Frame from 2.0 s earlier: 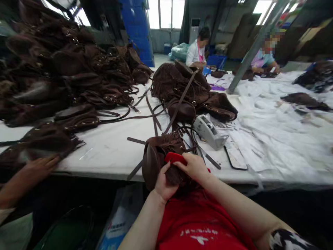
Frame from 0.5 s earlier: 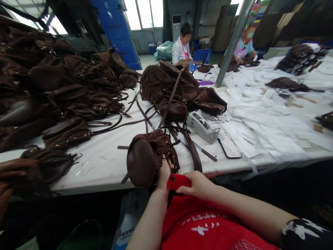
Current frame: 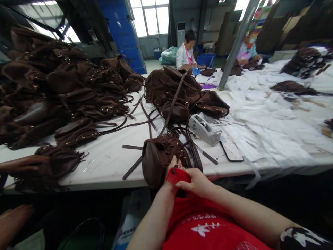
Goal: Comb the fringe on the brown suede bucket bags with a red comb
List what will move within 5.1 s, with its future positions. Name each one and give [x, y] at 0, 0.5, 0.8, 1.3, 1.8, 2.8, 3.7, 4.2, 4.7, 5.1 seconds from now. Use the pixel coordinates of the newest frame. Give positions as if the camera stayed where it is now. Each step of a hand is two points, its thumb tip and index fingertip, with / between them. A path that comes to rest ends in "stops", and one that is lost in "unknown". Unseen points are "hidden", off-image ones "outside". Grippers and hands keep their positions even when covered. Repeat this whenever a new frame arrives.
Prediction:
red comb: [178, 177] [185, 177] [185, 163] [163, 215] [172, 168] [177, 166] [172, 170] [173, 168] [176, 193] [174, 159]
left hand: [176, 154]/[177, 166] [173, 153]/[171, 165] [175, 155]/[174, 159] [171, 152]/[174, 155] [171, 154]/[181, 149] [171, 173]/[175, 178] [161, 175]/[159, 168] [152, 166]/[166, 173] [171, 161]/[179, 158] [170, 161]/[177, 156]
right hand: [177, 186]/[181, 185] [186, 183]/[192, 181] [185, 168]/[193, 170] [165, 217]/[177, 204] [170, 175]/[179, 170] [174, 162]/[171, 166] [163, 159]/[157, 166] [168, 160]/[160, 179] [178, 193]/[177, 196] [175, 163]/[181, 163]

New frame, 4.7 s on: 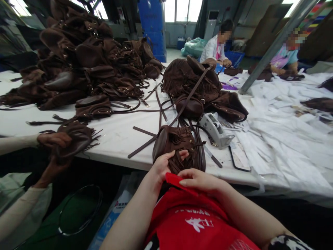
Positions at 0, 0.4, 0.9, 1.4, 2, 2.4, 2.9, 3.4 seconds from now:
red comb: [178, 183] [181, 152] [173, 181] [172, 197] [178, 155] [173, 176] [177, 157] [174, 193]
left hand: [177, 152]/[185, 152] [176, 152]/[184, 149] [173, 148]/[185, 146] [178, 154]/[179, 155] [169, 150]/[181, 149] [173, 151]/[181, 147] stops
right hand: [180, 183]/[177, 186] [181, 155]/[187, 157] [173, 188]/[183, 180] [172, 217]/[181, 201] [176, 160]/[182, 159] [174, 184]/[180, 177] [176, 160]/[182, 160] [178, 205]/[184, 191]

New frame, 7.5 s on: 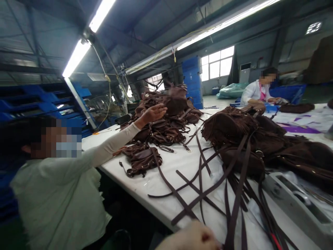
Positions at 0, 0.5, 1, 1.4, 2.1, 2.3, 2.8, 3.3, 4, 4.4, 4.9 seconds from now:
red comb: hidden hidden outside outside outside outside [232, 247] [253, 236] [282, 220] [267, 225] [282, 237]
brown suede fringed bucket bag: [143, 160] [145, 159] [165, 191] [183, 182] [227, 205] [225, 205] [217, 201] [211, 200] [226, 216] [227, 220] [233, 237]
left hand: [178, 174]/[180, 178] [151, 164]/[150, 162] [169, 198]/[170, 197] [176, 185]/[176, 180] [193, 206]/[198, 202] [158, 241]/[156, 242] [192, 216]/[195, 213] [189, 200]/[179, 182] [207, 179]/[203, 176] [239, 219]/[228, 199] [234, 244]/[238, 236]

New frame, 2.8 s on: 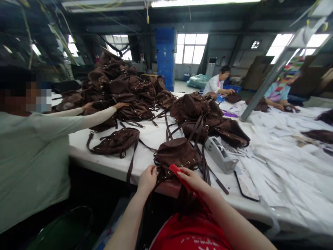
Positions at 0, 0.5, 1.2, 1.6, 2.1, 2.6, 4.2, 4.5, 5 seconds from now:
red comb: [181, 177] [193, 169] [209, 157] [201, 162] [207, 163] [190, 169] [181, 175] [180, 186] [200, 185]
brown suede fringed bucket bag: [176, 156] [172, 155] [180, 163] [180, 165] [182, 172] [180, 177] [180, 171] [185, 169] [183, 173]
left hand: [156, 169]/[158, 168] [155, 159]/[147, 147] [171, 142]/[168, 141] [188, 163]/[183, 155] [183, 176]/[185, 172] [174, 180]/[174, 171] unknown

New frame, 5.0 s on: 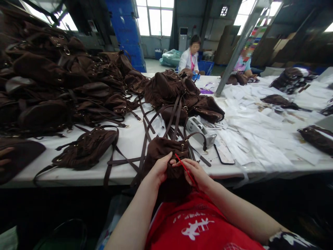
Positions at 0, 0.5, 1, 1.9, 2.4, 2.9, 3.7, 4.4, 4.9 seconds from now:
red comb: [185, 170] [189, 161] [176, 150] [178, 171] [172, 180] [179, 168] [172, 163] [176, 177] [166, 158]
brown suede fringed bucket bag: [166, 163] [166, 170] [163, 167] [161, 164] [159, 163] [158, 163] [157, 163] [156, 161] [158, 163]
left hand: [172, 153]/[171, 162] [171, 155]/[171, 161] [176, 160]/[180, 159] [168, 157]/[176, 157] [170, 151]/[174, 157] unknown
right hand: [183, 163]/[177, 167] [187, 151]/[182, 159] [176, 152]/[182, 154] [172, 175]/[180, 173] [169, 183]/[179, 184] [175, 176]/[183, 176] [168, 168]/[176, 164] [174, 184]/[180, 182] [167, 161]/[173, 158]

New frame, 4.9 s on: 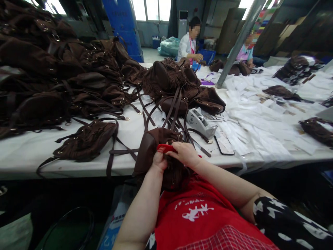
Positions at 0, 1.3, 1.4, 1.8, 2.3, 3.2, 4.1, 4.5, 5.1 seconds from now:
red comb: [167, 149] [166, 185] [173, 159] [167, 148] [168, 173] [175, 154] [181, 154] [166, 152] [168, 179]
left hand: [170, 144]/[173, 144] [171, 139]/[175, 142] [171, 141]/[175, 144] [167, 143]/[176, 143] [165, 142]/[173, 139] [174, 165]/[175, 169] [166, 147]/[175, 148] [160, 144]/[175, 144] [167, 144]/[170, 144]
right hand: [168, 152]/[174, 148] [171, 196]/[177, 183] [172, 168]/[177, 165] [168, 152]/[173, 150] [169, 185]/[175, 175] [167, 147]/[160, 155] [182, 154]/[180, 157] [169, 156]/[175, 156] [173, 186]/[177, 179]

